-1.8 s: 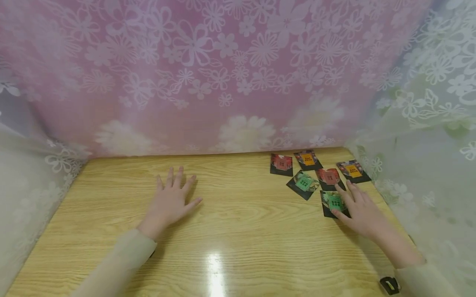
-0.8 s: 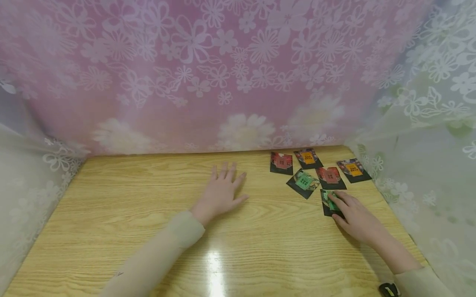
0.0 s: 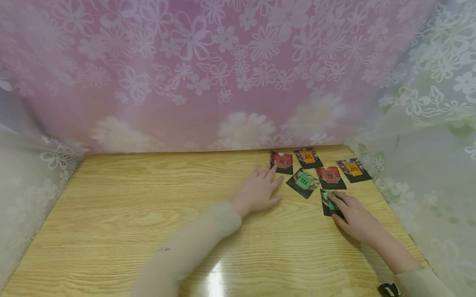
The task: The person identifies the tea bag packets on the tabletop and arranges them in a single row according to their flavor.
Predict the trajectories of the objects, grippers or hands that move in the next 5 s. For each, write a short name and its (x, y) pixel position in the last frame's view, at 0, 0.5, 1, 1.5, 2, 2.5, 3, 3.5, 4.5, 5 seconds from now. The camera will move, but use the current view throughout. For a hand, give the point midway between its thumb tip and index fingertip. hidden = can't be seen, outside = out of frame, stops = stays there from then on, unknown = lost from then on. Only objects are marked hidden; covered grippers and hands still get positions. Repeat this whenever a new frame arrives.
green tea bag packet: (303, 183) (303, 183) (306, 183) (302, 186) (286, 188) (270, 191) (254, 193) (223, 190) (160, 189) (151, 189)
left hand: (289, 186) (309, 188) (314, 189) (307, 192) unknown

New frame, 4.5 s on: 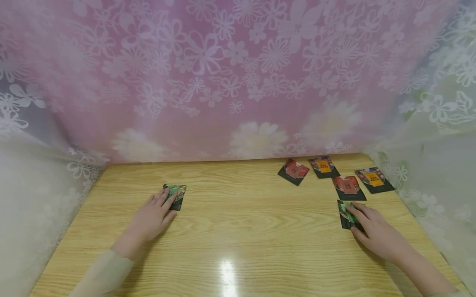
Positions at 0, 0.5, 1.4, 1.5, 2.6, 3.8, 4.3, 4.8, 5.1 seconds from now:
green tea bag packet: (175, 196) (166, 196) (164, 194) stops
green tea bag packet: (350, 214) (350, 214) (346, 217) (343, 217) (282, 205) (216, 192) (203, 190) (197, 191) (195, 192)
left hand: (183, 202) (173, 200) (174, 195) stops
right hand: (351, 218) (350, 218) (345, 220) (343, 221) (284, 206) (218, 192) (204, 191) (199, 192) (197, 193)

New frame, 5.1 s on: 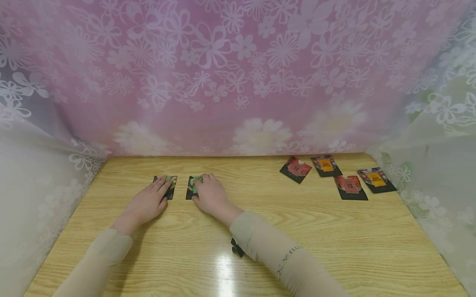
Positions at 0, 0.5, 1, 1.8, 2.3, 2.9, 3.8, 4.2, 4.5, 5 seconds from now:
red tea bag packet: (296, 169) (296, 169) (296, 169) (296, 169) (292, 169) (293, 169) (271, 174) (256, 180) (246, 186) (236, 188)
right hand: (199, 189) (198, 187) (218, 180) (262, 168) (290, 166) (297, 168) (273, 175) (259, 182) (249, 187) (238, 189)

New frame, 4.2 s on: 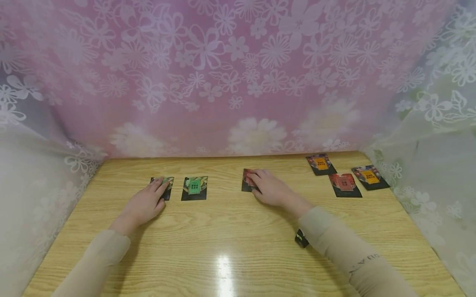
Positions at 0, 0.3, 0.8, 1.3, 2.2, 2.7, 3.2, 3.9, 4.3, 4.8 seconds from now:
red tea bag packet: (252, 180) (242, 185) (232, 188) stops
right hand: (255, 181) (245, 186) (234, 189) (230, 189) (233, 186) (259, 178) (290, 174) (338, 178) (343, 185) (340, 186)

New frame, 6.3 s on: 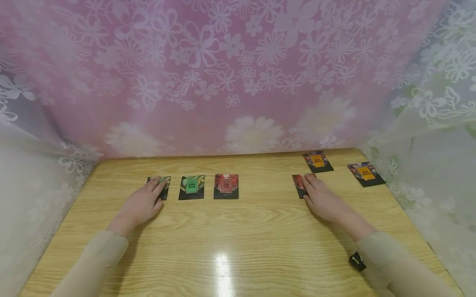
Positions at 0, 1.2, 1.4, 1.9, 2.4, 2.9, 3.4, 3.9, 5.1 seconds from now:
red tea bag packet: (305, 186) (266, 184) (263, 184) (261, 185) stops
right hand: (306, 186) (268, 185) (264, 185) (265, 183) (262, 184) (260, 186) (258, 186) (258, 185) (304, 171)

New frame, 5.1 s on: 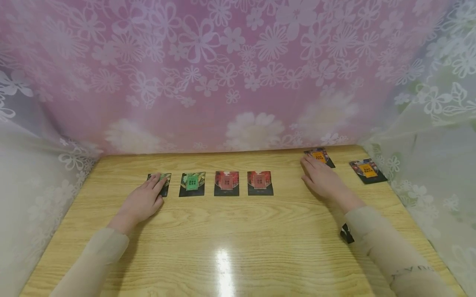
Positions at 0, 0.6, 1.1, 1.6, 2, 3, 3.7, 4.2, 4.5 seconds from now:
orange and purple tea bag packet: (319, 158) (317, 157) (317, 158) (315, 160) (309, 167) (293, 177) (290, 180) stops
right hand: (306, 168) (316, 160) (316, 161) (314, 163) (307, 169) (292, 179) (289, 181) stops

